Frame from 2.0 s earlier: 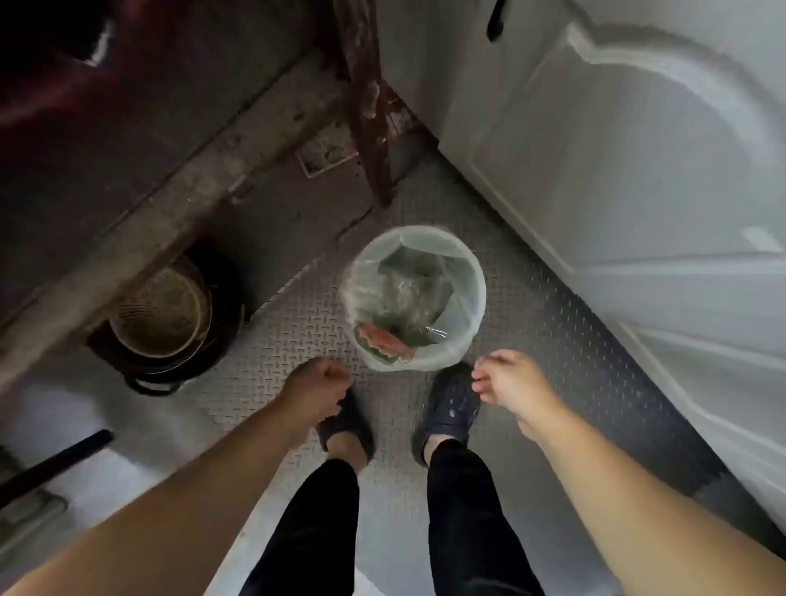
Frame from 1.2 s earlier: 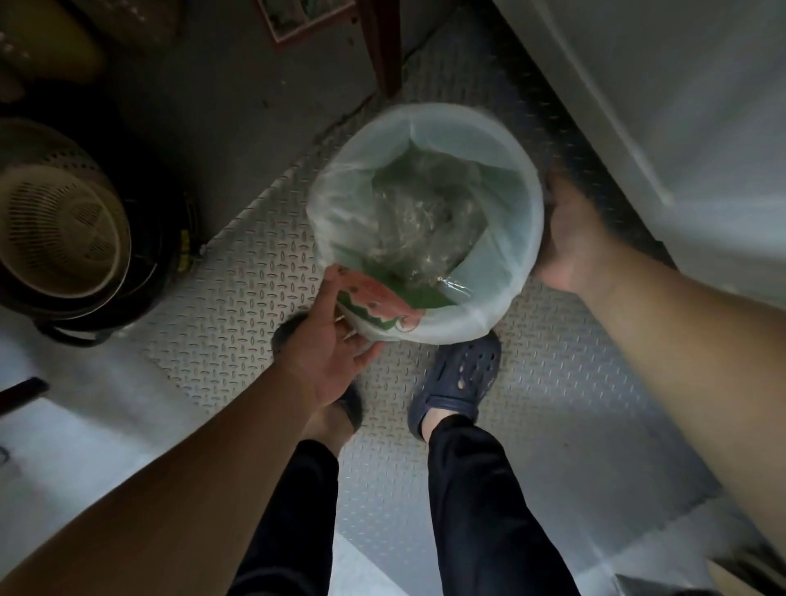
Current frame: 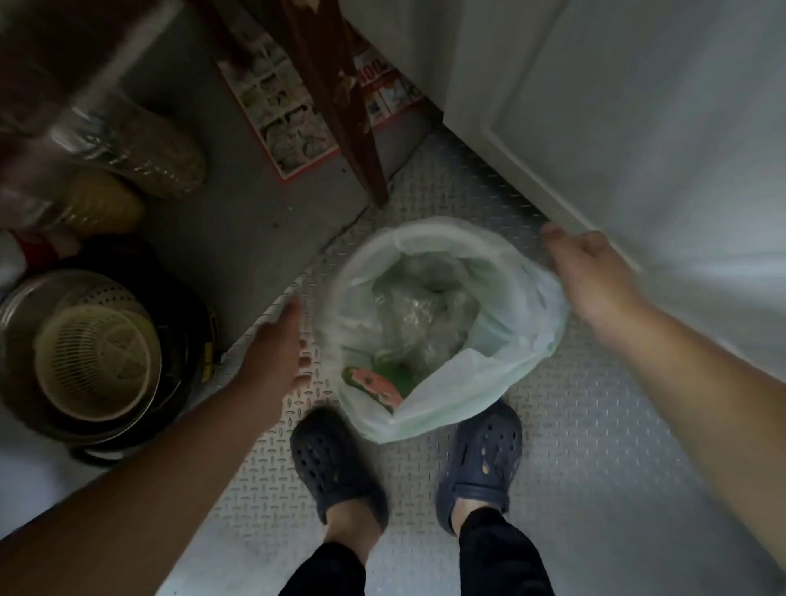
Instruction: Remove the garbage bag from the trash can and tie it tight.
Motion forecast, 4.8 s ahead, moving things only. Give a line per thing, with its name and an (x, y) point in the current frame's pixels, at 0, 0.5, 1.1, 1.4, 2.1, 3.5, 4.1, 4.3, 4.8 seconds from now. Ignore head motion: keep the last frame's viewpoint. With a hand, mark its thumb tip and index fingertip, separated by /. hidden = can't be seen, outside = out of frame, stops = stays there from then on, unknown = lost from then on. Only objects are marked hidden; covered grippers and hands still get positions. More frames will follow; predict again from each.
white plastic garbage bag with watermelon print: (436, 327) (433, 323) (419, 312) (417, 330) (436, 345) (400, 310) (407, 307) (403, 319) (415, 345)
left hand: (293, 294)/(309, 330) (357, 276)/(373, 293) (303, 238)/(301, 262) (321, 284)/(311, 289) (234, 284)/(237, 280) (283, 228)/(304, 234) (395, 202)/(392, 250) (387, 184)/(396, 229) (460, 185)/(445, 235)
right hand: (545, 225)/(549, 268) (467, 241)/(466, 254) (480, 250)/(502, 232) (502, 354)/(523, 347) (630, 353)/(639, 366) (492, 269)/(490, 281) (431, 251)/(426, 257) (400, 261)/(401, 285) (379, 288)/(385, 301)

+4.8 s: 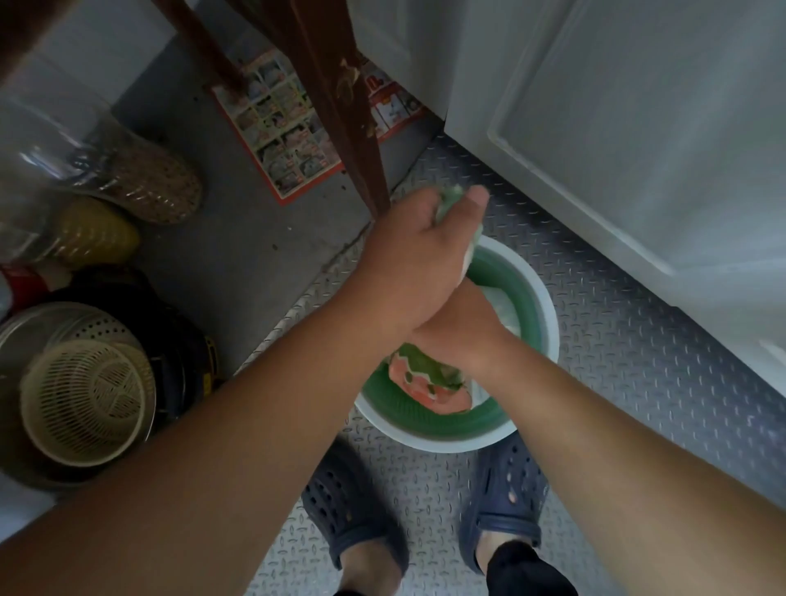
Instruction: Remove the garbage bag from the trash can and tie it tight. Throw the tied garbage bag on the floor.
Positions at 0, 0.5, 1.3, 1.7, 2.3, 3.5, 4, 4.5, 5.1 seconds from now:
white plastic garbage bag with watermelon print: (442, 362) (450, 329) (450, 343) (442, 348) (422, 341) (419, 352) (416, 352) outside hidden
left hand: (481, 179)/(467, 236) (476, 331)/(410, 245) (441, 308)/(451, 300) (429, 291)/(446, 302) (411, 273)/(433, 283) (400, 263)/(418, 278) (336, 523)/(334, 562) unknown
right hand: (390, 301)/(399, 316) (428, 268)/(411, 271) (451, 303)/(435, 310) (453, 309)/(461, 303) (450, 315)/(426, 295) (408, 316)/(398, 306) (450, 371)/(450, 362) unknown

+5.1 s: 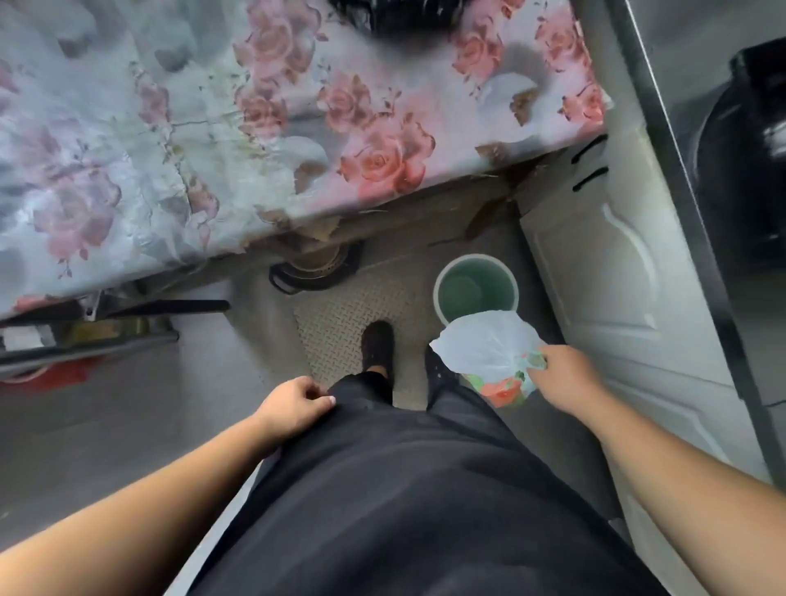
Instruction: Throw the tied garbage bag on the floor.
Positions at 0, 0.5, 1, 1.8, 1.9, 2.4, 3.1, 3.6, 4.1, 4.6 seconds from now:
white plastic garbage bag with watermelon print: (491, 353) (509, 335) (409, 361) (182, 435) (157, 426) outside outside outside outside outside
left hand: (331, 401)/(324, 406) (348, 484)/(346, 486) outside outside outside outside outside outside outside outside
right hand: (536, 371)/(534, 384) (541, 358)/(547, 371) (403, 398)/(407, 411) (107, 499)/(101, 507) (72, 494)/(75, 500) outside outside outside outside outside

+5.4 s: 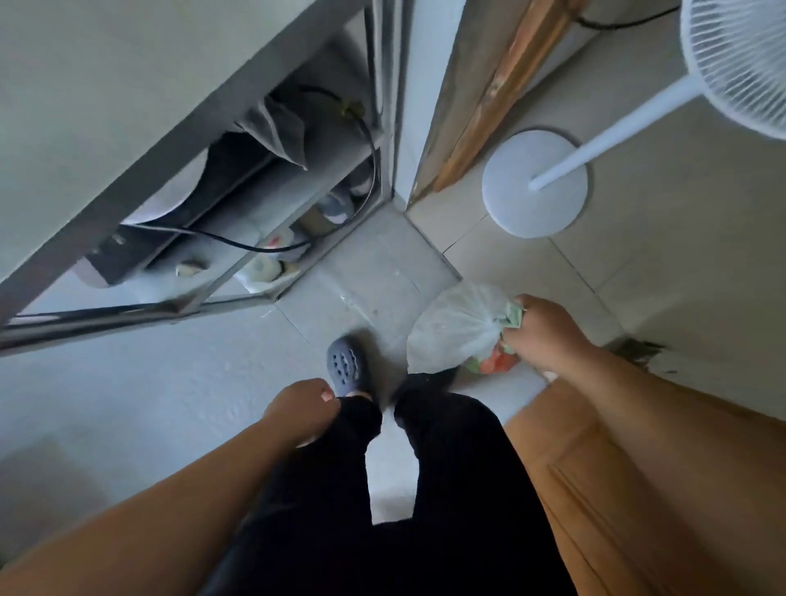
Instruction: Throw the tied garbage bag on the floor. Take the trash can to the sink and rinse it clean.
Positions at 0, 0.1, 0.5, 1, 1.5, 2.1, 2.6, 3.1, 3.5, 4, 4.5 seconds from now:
white plastic garbage bag with watermelon print: (464, 329) (438, 316) (388, 250) (384, 242) (387, 244) (387, 244) (387, 244) (387, 244) hidden hidden hidden
left hand: (331, 398)/(328, 409) (339, 383)/(335, 395) (343, 333)/(334, 342) (340, 317)/(334, 325) (315, 386)/(314, 399) outside outside outside outside outside outside
right hand: (506, 332)/(500, 325) (472, 308)/(468, 299) (405, 250)/(403, 247) (399, 253)/(403, 246) (397, 303)/(401, 303) (438, 479)/(460, 488) (326, 385)/(323, 399) outside outside outside outside

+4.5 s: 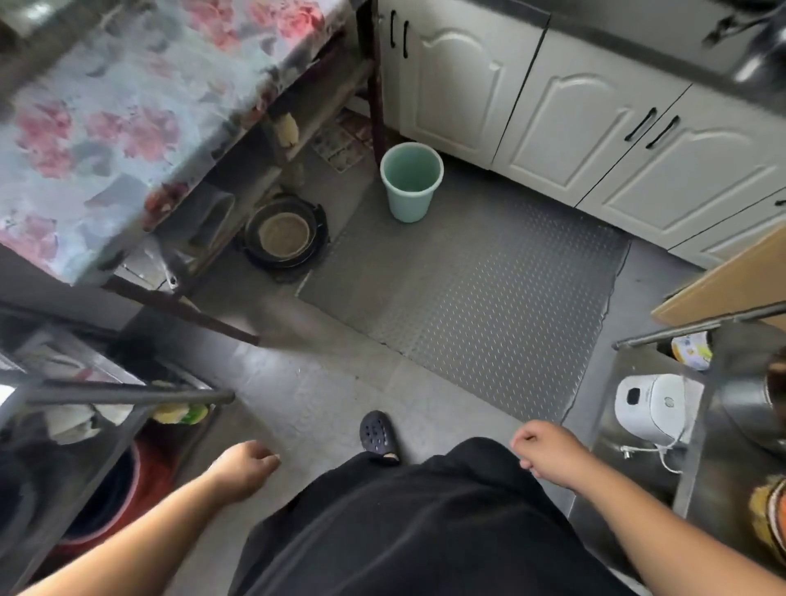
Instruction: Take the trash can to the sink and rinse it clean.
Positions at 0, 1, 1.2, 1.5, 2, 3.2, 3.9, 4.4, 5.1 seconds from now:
green plastic trash can with white rim: (411, 179) (411, 179) (411, 179) (411, 179) (408, 184) (350, 151) (354, 271) (368, 409) (294, 522)
left hand: (276, 459)/(269, 474) (352, 199)/(352, 208) (358, 149)/(358, 148) (376, 146)/(376, 149) (397, 192)/(393, 197) (349, 160)/(345, 162) (390, 279)/(383, 281) (413, 416)/(402, 423) (316, 506)/(324, 516)
right hand: (520, 448)/(516, 458) (492, 131)/(490, 135) (459, 128)/(458, 133) (439, 165)/(437, 169) (432, 209)/(433, 212) (471, 110)/(477, 107) (415, 107)/(422, 100) (328, 225)/(332, 221) (148, 330)/(147, 319)

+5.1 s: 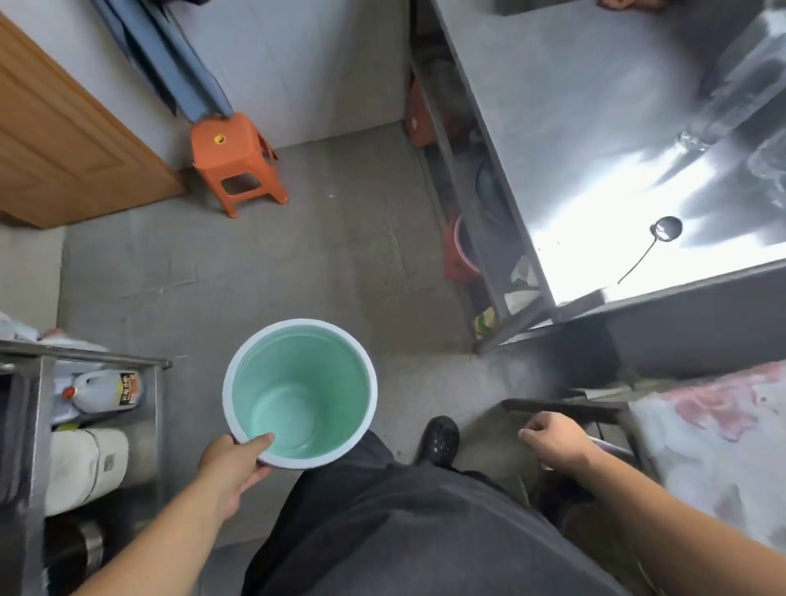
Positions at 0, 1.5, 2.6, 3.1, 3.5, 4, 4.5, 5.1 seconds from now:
green plastic trash can with white rim: (300, 393) (275, 67) outside outside outside outside stops
left hand: (271, 440)/(261, 438) (245, 85)/(243, 88) outside outside outside outside outside outside
right hand: (526, 441)/(535, 455) (406, 76)/(409, 85) (402, 1)/(410, 25) outside outside outside outside outside

